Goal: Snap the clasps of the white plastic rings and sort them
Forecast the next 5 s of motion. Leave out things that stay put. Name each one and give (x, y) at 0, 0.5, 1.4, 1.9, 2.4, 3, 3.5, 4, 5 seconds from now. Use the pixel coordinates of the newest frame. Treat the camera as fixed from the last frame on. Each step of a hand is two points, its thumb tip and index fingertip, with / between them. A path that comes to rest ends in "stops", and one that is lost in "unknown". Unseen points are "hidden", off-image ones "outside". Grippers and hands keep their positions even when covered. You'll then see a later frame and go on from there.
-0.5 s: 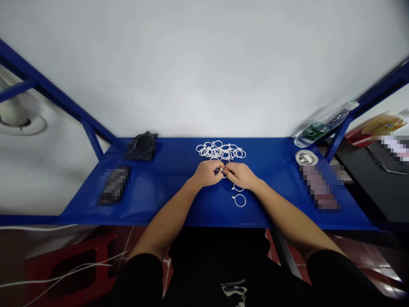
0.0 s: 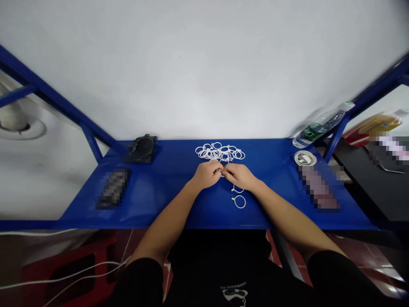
white plastic ring: (238, 187) (238, 187) (229, 176) (229, 179) (229, 181) (229, 181) (229, 181) (232, 178) (224, 170)
left hand: (217, 169)/(222, 172) (213, 160)/(216, 154) (223, 170)/(227, 169) (220, 168)/(224, 166) (219, 169)/(223, 168) (217, 169)/(222, 172) (226, 176)/(228, 172) (227, 177)/(228, 177) (219, 168)/(220, 170)
right hand: (223, 173)/(225, 176) (233, 178)/(226, 173) (229, 172)/(228, 173) (226, 171)/(225, 171) (224, 171)/(226, 173) (224, 173)/(226, 174) (231, 159)/(230, 157) (229, 164)/(227, 163) (225, 170)/(226, 170)

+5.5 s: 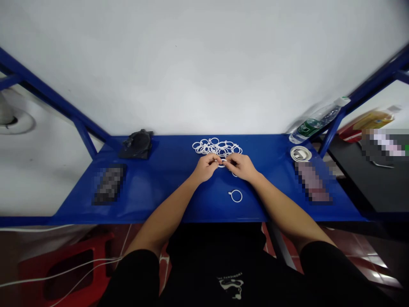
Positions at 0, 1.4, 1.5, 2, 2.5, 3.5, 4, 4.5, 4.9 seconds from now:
white plastic ring: (235, 172) (235, 172) (235, 172) (235, 172) (232, 171) (225, 168) (223, 167) (221, 168) (229, 167)
left hand: (217, 162)/(220, 163) (217, 163)/(222, 160) (217, 163)/(222, 159) (218, 162)/(223, 158) (215, 162)/(222, 164) (221, 164)/(226, 159) (217, 164)/(223, 163) (216, 165)/(221, 168) (229, 172)/(231, 170)
right hand: (224, 163)/(226, 164) (224, 162)/(224, 163) (224, 162)/(224, 162) (225, 161)/(224, 162) (222, 167)/(223, 169) (227, 164)/(228, 166) (223, 166)/(224, 166) (223, 168)/(222, 170) (231, 154)/(230, 152)

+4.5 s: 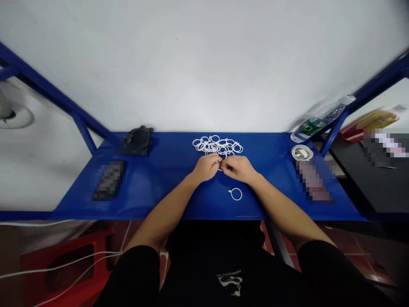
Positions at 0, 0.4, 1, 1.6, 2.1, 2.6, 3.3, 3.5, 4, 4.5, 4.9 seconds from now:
white plastic ring: (236, 194) (236, 194) (228, 169) (215, 174) (219, 173) (225, 164) (228, 170) (224, 168) (230, 165) hidden hidden
left hand: (216, 163)/(221, 166) (229, 171)/(231, 168) (227, 167)/(231, 166) (225, 177)/(222, 147) (224, 173)/(227, 154) (223, 161)/(229, 156) (225, 164)/(229, 165) (224, 162)/(229, 164) (210, 152)/(211, 146) (212, 153)/(210, 142) (215, 157)/(209, 144)
right hand: (223, 167)/(222, 168) (232, 152)/(230, 150) (231, 154)/(229, 154) (218, 173)/(215, 171) (226, 173)/(223, 177) (229, 159)/(228, 164) (230, 163)/(227, 169) (228, 163)/(226, 167) (235, 148)/(233, 143) (221, 163)/(222, 147) (216, 166)/(217, 147)

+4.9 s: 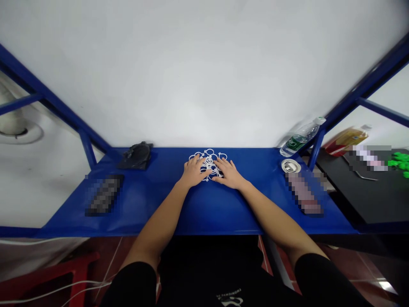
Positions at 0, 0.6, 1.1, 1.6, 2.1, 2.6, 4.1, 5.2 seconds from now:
pile of white plastic rings: (209, 165) (209, 168) (211, 168) (206, 167) (193, 163) (189, 163) (182, 161) (187, 161)
white plastic ring: hidden hidden hidden hidden hidden hidden (216, 150) (217, 166)
left hand: (210, 170)/(205, 158) (204, 166)/(203, 156) (211, 184)/(205, 157) (211, 183)/(205, 160) (192, 156)/(193, 159) (181, 151)/(184, 154) (204, 161)/(207, 161) (215, 169)/(216, 168)
right hand: (211, 178)/(212, 160) (203, 170)/(205, 153) (218, 177)/(217, 150) (212, 179)/(209, 152) (197, 173)/(195, 152) (195, 168)/(192, 158) (213, 146)/(211, 146) (217, 168)/(213, 161)

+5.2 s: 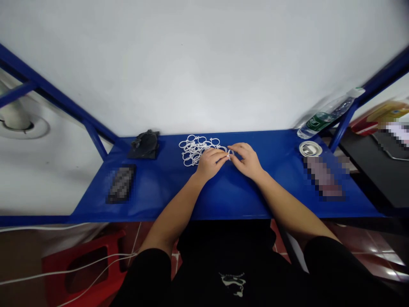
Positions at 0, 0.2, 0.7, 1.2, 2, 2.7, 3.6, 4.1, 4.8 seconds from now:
white plastic ring: (230, 153) (229, 151) (229, 154) (230, 152) (246, 148) (260, 145) stops
white plastic ring: hidden hidden hidden hidden (221, 149) (226, 159) (231, 158) (239, 154) (245, 150)
left hand: (229, 156)/(229, 155) (227, 155)/(228, 154) (227, 156)/(230, 156) (226, 154)/(229, 152) (204, 147)/(205, 147) (225, 154)/(226, 153) (228, 153)/(229, 156) (222, 158)/(223, 154) (222, 155)/(226, 155)
right hand: (231, 155)/(226, 148) (230, 156)/(226, 154) (231, 157)/(229, 157) (233, 154)/(230, 151) (233, 153)/(232, 151) (228, 155)/(227, 155) (230, 151)/(228, 152) (239, 154)/(236, 150) (244, 144)/(241, 140)

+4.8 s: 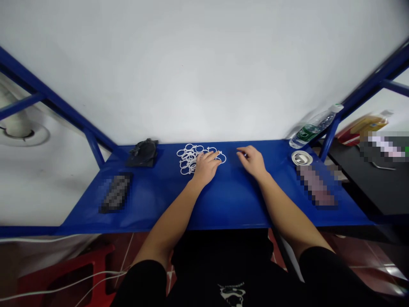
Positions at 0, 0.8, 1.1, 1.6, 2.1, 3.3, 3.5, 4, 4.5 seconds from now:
white plastic ring: (240, 158) (249, 151) stops
white plastic ring: (221, 159) (224, 163) (225, 163) (225, 163) (224, 161) (251, 159) stops
left hand: (218, 163)/(222, 163) (223, 163)/(224, 161) (224, 165)/(226, 164) (224, 165)/(224, 163) (222, 164)/(224, 163) (223, 167)/(224, 164) (224, 170)/(224, 167) (222, 167)/(226, 167) (224, 164)/(223, 160)
right hand: (239, 152)/(236, 149) (227, 162)/(223, 156) (228, 161)/(223, 160) (226, 163)/(224, 163) (225, 163)/(223, 162) (230, 166)/(223, 160) (228, 168)/(222, 167) (228, 164)/(224, 163) (225, 162)/(223, 161)

